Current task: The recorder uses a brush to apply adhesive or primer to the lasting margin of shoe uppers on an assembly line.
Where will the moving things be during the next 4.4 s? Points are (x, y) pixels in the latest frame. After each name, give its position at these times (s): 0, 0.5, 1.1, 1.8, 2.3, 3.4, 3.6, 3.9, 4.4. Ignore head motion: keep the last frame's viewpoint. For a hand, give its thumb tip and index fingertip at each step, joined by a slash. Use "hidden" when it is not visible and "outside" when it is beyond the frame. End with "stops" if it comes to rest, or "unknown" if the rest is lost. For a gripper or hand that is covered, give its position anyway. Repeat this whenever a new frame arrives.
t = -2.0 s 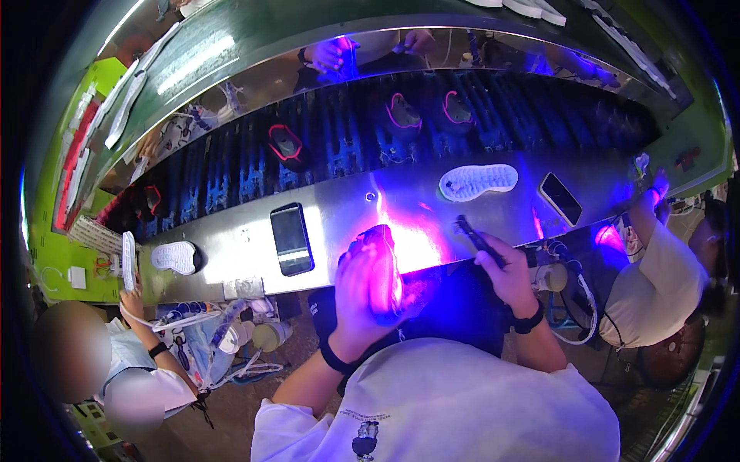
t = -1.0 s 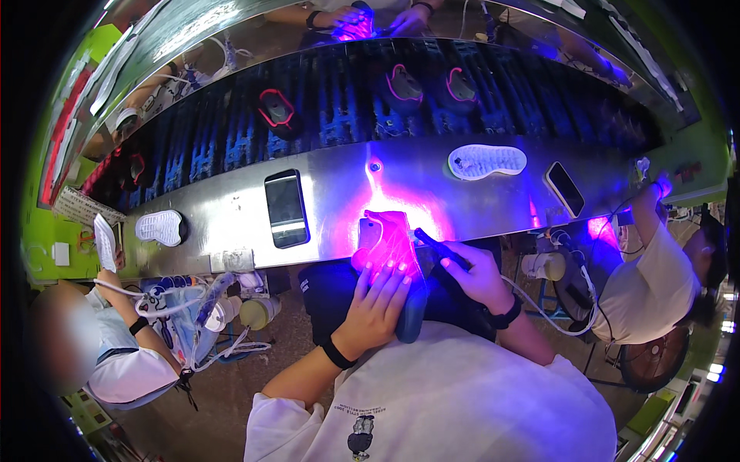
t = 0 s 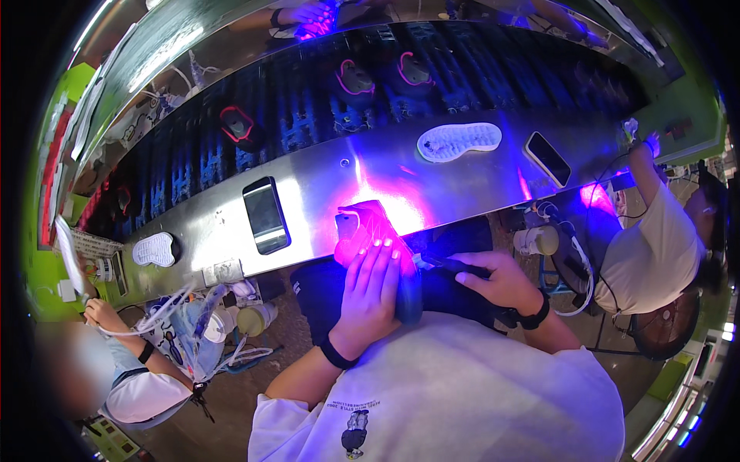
black-handled glue brush: (451, 264) (461, 263) (458, 240) (471, 245) (490, 229) (466, 182) (465, 188) (469, 174) (466, 189)
dark shoe upper with pink trim: (379, 252) (392, 241) (402, 239) (403, 228) (414, 207) (400, 171) (402, 179) (406, 214) (412, 226)
left hand: (399, 293)/(396, 253) (422, 265)/(400, 219) (429, 259)/(399, 215) (430, 242)/(398, 196) (440, 226)/(403, 171) (414, 204)/(378, 138) (393, 225)/(373, 157) (413, 263)/(393, 194) (424, 258)/(410, 208)
right hand: (458, 279)/(450, 258) (468, 279)/(456, 260) (463, 259)/(454, 237) (475, 262)/(465, 244) (499, 251)/(496, 221) (465, 201)/(461, 174) (467, 212)/(465, 191) (471, 194)/(466, 161) (472, 208)/(464, 180)

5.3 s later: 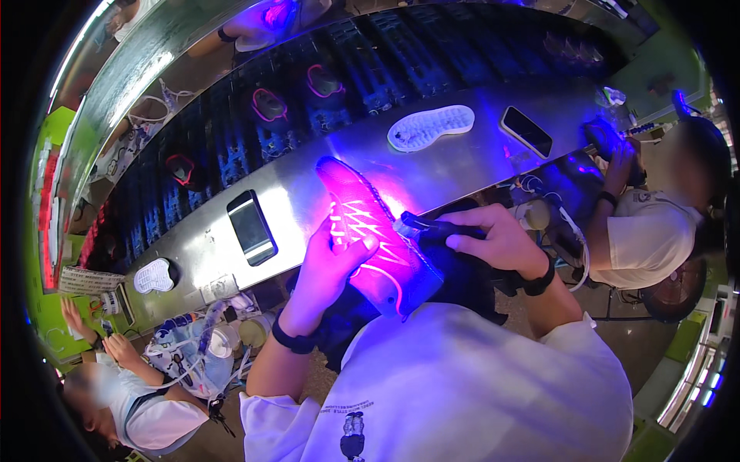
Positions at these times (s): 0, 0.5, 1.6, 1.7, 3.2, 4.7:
black-handled glue brush: (439, 229) (472, 237) (442, 208) (442, 209) (423, 172) (457, 146)
dark shoe upper with pink trim: (377, 240) (379, 235) (370, 237) (369, 237) (374, 223) (397, 203)
left hand: (372, 241)/(363, 213) (367, 225)/(355, 202) (344, 232)/(398, 235) (343, 233)/(398, 236) (376, 255)/(355, 187) (388, 235)/(425, 239)
right hand: (453, 246)/(440, 224) (482, 251)/(472, 227) (461, 218)/(444, 194) (458, 218)/(441, 194) (432, 193)/(419, 156) (471, 172)/(459, 129)

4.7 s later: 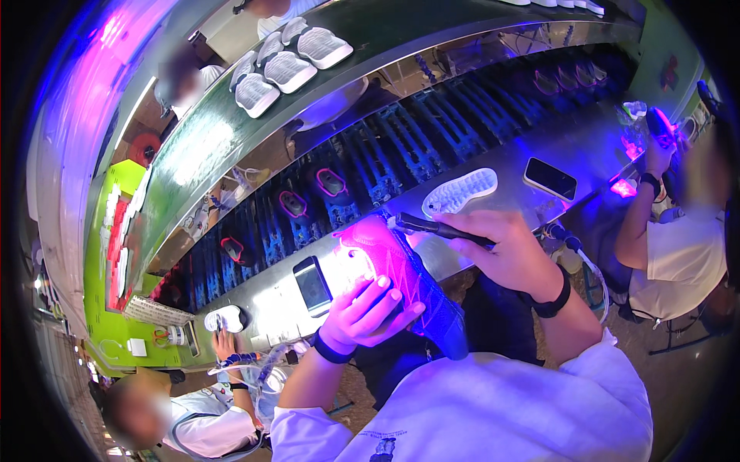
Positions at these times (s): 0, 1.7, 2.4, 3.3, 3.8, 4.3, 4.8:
black-handled glue brush: (442, 229) (508, 218) (495, 207) (485, 224) (446, 255) (454, 267) (468, 288)
dark shoe upper with pink trim: (399, 280) (242, 247) stops
dark shoe upper with pink trim: (332, 184) (332, 184) (307, 188) (379, 256) (405, 301) stops
left hand: (401, 303)/(424, 306) (265, 223)/(249, 220) (330, 168)/(319, 164) (410, 268)/(373, 236) (444, 334)/(420, 309) (436, 333)/(427, 311) (429, 334)/(426, 308)
right hand: (459, 247)/(439, 215) (512, 236)/(507, 223) (495, 226)/(495, 213) (487, 241)/(482, 221) (456, 263)/(447, 249) (459, 275)/(451, 261) (474, 298)/(463, 283)

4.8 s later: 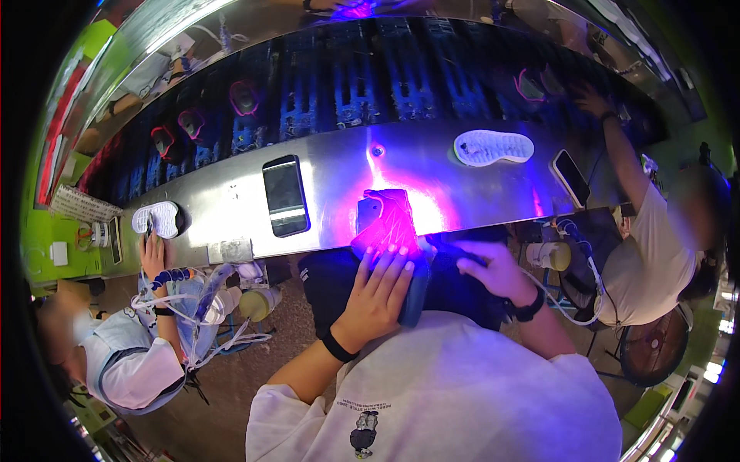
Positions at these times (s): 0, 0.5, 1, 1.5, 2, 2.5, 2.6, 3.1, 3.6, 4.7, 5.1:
black-handled glue brush: (454, 252) (462, 269) (476, 259) (486, 274) (516, 256) (509, 197) (504, 190) (502, 190) (503, 209) (519, 263) (530, 245)
dark shoe upper with pink trim: (393, 245) (400, 247) (419, 247) (441, 242) (472, 213) (451, 166) (442, 161) (452, 218) (471, 235) (450, 227) (464, 226)
left hand: (400, 293)/(408, 263) (411, 296)/(413, 261) (437, 287)/(435, 244) (454, 269)/(447, 223) (475, 238)/(454, 181) (461, 202)/(428, 134) (438, 206)/(412, 134) (447, 266)/(435, 191) (461, 261)/(448, 213) (434, 228)/(426, 200) (429, 203)/(438, 204)
right hand: (459, 264)/(449, 244) (466, 284)/(459, 261) (482, 276)/(474, 253) (491, 291)/(480, 271) (514, 275)/(519, 247) (514, 215)/(510, 186) (500, 206)/(501, 180) (508, 212)/(503, 180) (508, 227)/(506, 201) (524, 283)/(515, 260) (536, 261)/(535, 237)

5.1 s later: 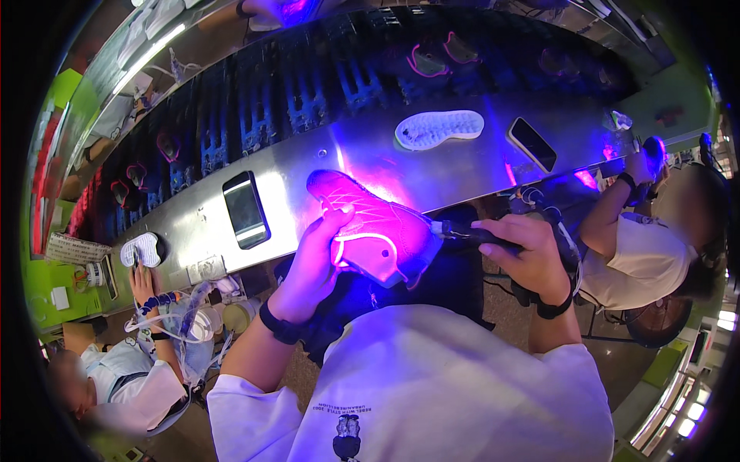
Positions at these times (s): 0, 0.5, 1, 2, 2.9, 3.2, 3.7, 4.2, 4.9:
black-handled glue brush: (474, 234) (469, 197) (448, 198) (465, 215) (492, 166) (490, 157) (481, 146) (473, 145) (464, 154)
dark shoe upper with pink trim: (375, 229) (390, 211) (376, 221) (392, 233) (246, 112) (189, 141) (182, 135) stops
left hand: (348, 206)/(365, 203) (351, 203)/(391, 208) (356, 224)/(413, 225) (376, 225)/(402, 212) (255, 92)/(232, 99) (196, 119)/(187, 126) (322, 145)/(325, 145) (330, 173)/(337, 172) (357, 49)/(340, 40)
right hand: (483, 251)/(478, 224) (491, 210)/(484, 183) (464, 210)/(451, 183) (466, 227)/(464, 201) (485, 190)/(486, 172) (485, 179)/(486, 163) (476, 167)/(476, 153) (467, 165)/(468, 148) (461, 172)/(465, 153)

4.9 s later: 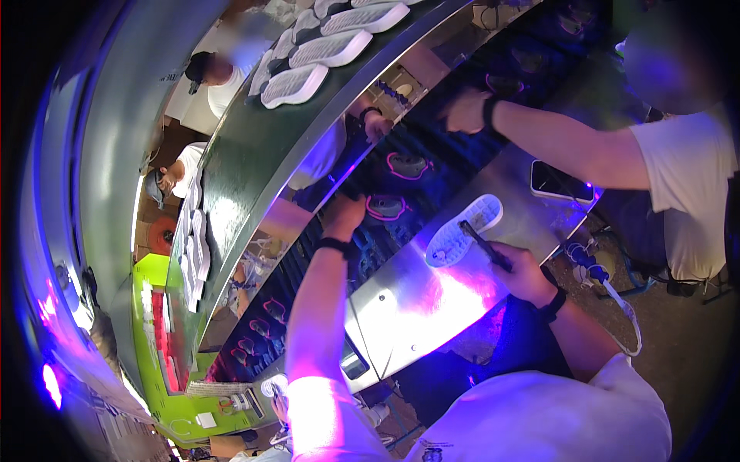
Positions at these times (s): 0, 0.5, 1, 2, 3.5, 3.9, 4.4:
black-handled glue brush: (486, 246) (484, 253) (491, 247) (508, 255) (485, 340) (477, 324) (504, 340)
dark shoe upper with pink trim: (385, 208) (363, 213) (357, 218) stops
dark shoe upper with pink trim: (408, 166) (408, 166) (410, 169) (413, 321) (441, 351) stops
left hand: (358, 194)/(343, 192) (351, 195)/(349, 212) (405, 154)/(395, 167) (462, 320)/(442, 287) (455, 386)/(448, 368) (454, 385)/(446, 366) (467, 377)/(446, 351)
right hand: (490, 266)/(487, 244) (493, 273)/(484, 251) (497, 269)/(492, 247) (510, 277)/(503, 251) (495, 346)/(482, 331) (486, 335)/(474, 321) (511, 352)/(498, 334)

